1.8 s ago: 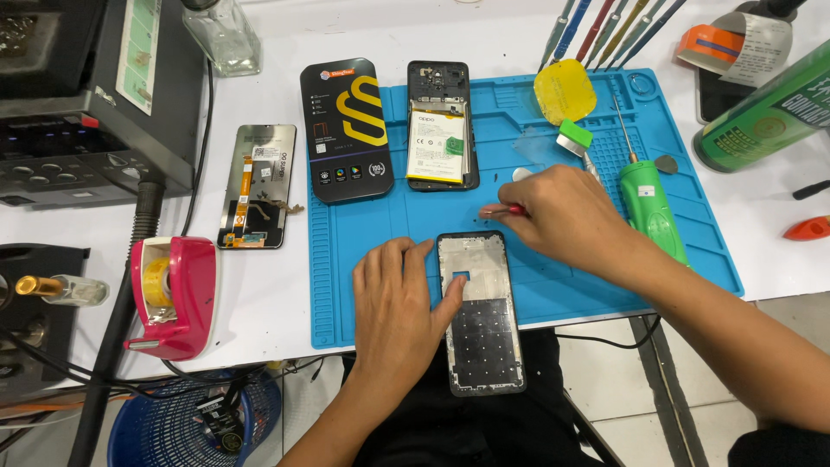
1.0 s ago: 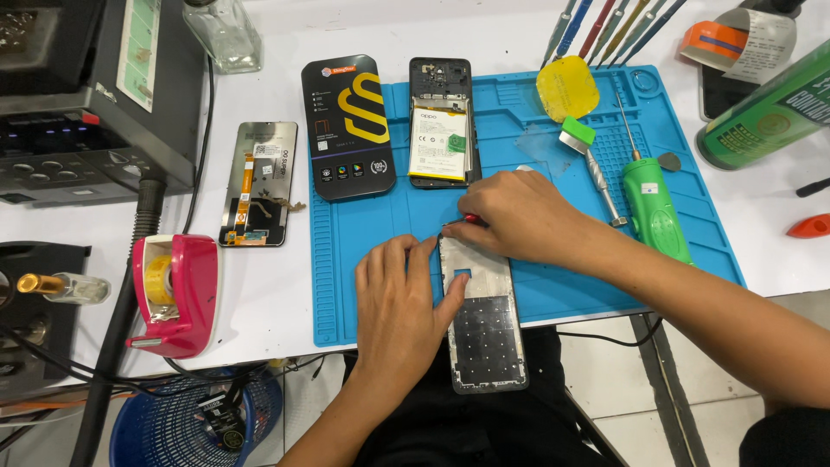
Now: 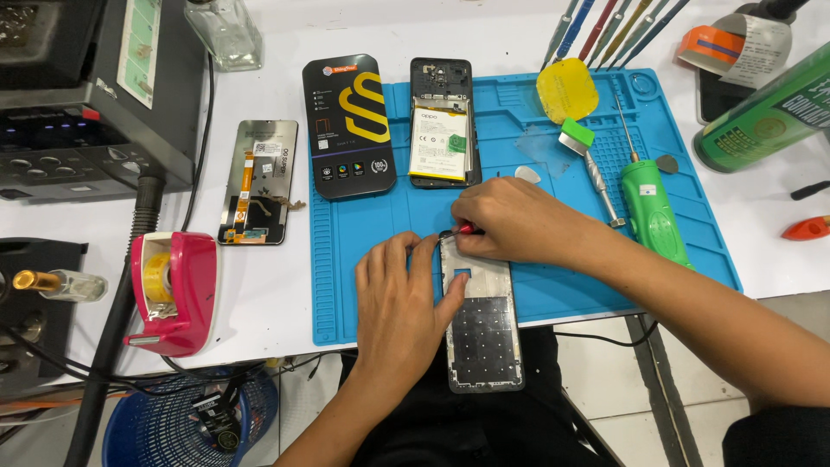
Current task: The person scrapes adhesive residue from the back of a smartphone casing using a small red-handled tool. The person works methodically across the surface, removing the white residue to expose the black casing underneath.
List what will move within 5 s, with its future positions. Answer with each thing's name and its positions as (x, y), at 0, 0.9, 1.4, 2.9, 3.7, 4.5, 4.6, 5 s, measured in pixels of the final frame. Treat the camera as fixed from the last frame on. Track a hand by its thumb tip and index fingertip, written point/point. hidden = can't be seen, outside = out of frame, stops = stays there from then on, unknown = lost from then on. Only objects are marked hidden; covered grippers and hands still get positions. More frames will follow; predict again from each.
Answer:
black and silver smartphone casing: (481, 311) (479, 311) (480, 311) (482, 311) (490, 310) (496, 274) (487, 277) (487, 277)
small red-handled scraping tool: (466, 228) (463, 224) (494, 213) (516, 217) (513, 224) (577, 220) (589, 220) (577, 223)
left hand: (460, 275)/(433, 240) (460, 275)/(431, 243) (461, 274)/(433, 242) (461, 273)/(433, 243) (484, 290)/(442, 237) (482, 339)/(470, 227) (481, 309)/(455, 224) (404, 227)/(365, 267)
right hand: (467, 234)/(479, 234) (455, 232)/(474, 231) (486, 220)/(489, 224) (513, 221)/(490, 199) (504, 228)/(524, 235) (585, 234)/(562, 213) (596, 234)/(570, 208) (579, 240)/(561, 207)

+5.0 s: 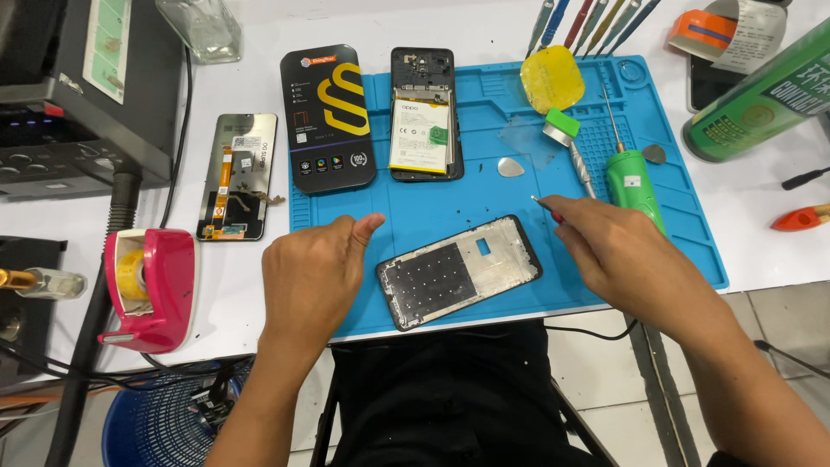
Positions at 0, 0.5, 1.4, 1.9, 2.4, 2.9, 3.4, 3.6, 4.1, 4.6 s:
left hand: (378, 222)/(339, 263) (457, 314)/(436, 236) (452, 311)/(434, 238) stops
right hand: (557, 233)/(540, 200) (542, 245)/(515, 215) (580, 223)/(511, 218) (576, 217)/(506, 216) (571, 219)/(503, 218) (564, 221)/(501, 219) (572, 223)/(501, 218) (581, 221)/(505, 216) (581, 222)/(503, 217) (568, 222)/(496, 218)

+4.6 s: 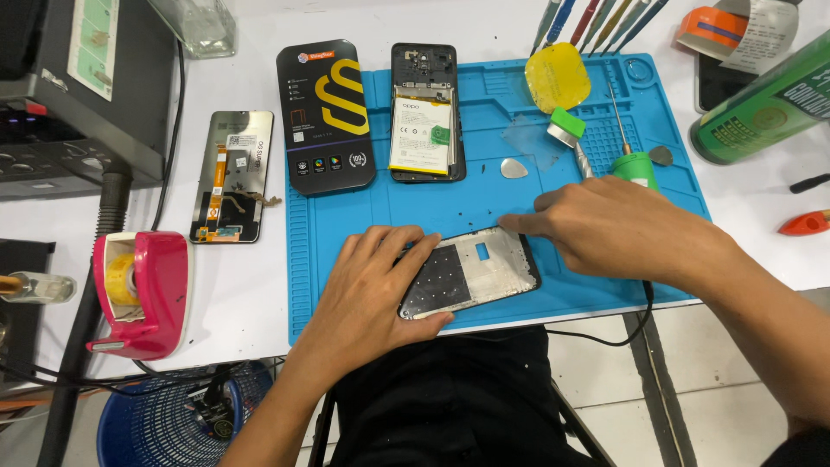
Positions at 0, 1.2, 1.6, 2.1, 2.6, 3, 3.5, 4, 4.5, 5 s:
right hand: (575, 225)/(500, 219) (574, 225)/(498, 219) (573, 227)/(497, 220) (591, 223)/(510, 213) (568, 232)/(497, 220) (579, 223)/(501, 217) (566, 227)/(495, 220) (584, 221)/(503, 218) (551, 236)/(487, 225) (568, 225)/(497, 218)

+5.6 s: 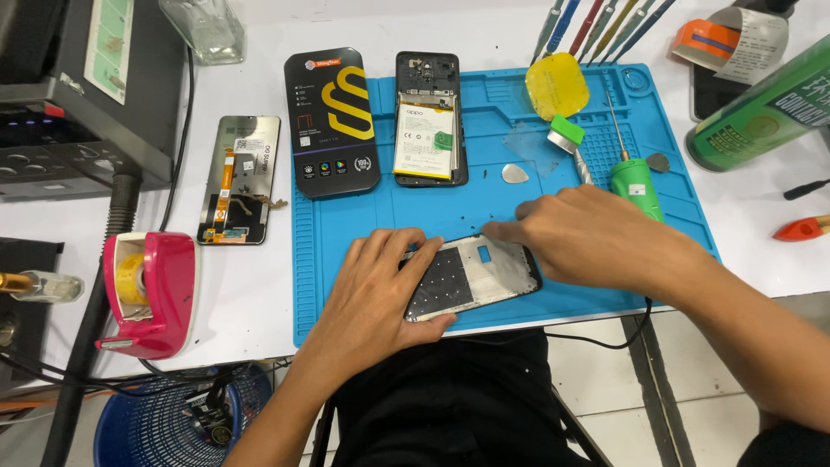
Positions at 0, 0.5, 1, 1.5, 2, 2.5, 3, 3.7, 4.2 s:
right hand: (556, 237)/(489, 230) (559, 234)/(496, 220) (546, 241)/(483, 225) (541, 242)/(482, 228) (558, 235)/(490, 225) (542, 241)/(478, 227) (551, 235)/(489, 226) (530, 242)/(473, 225) (543, 241)/(488, 230)

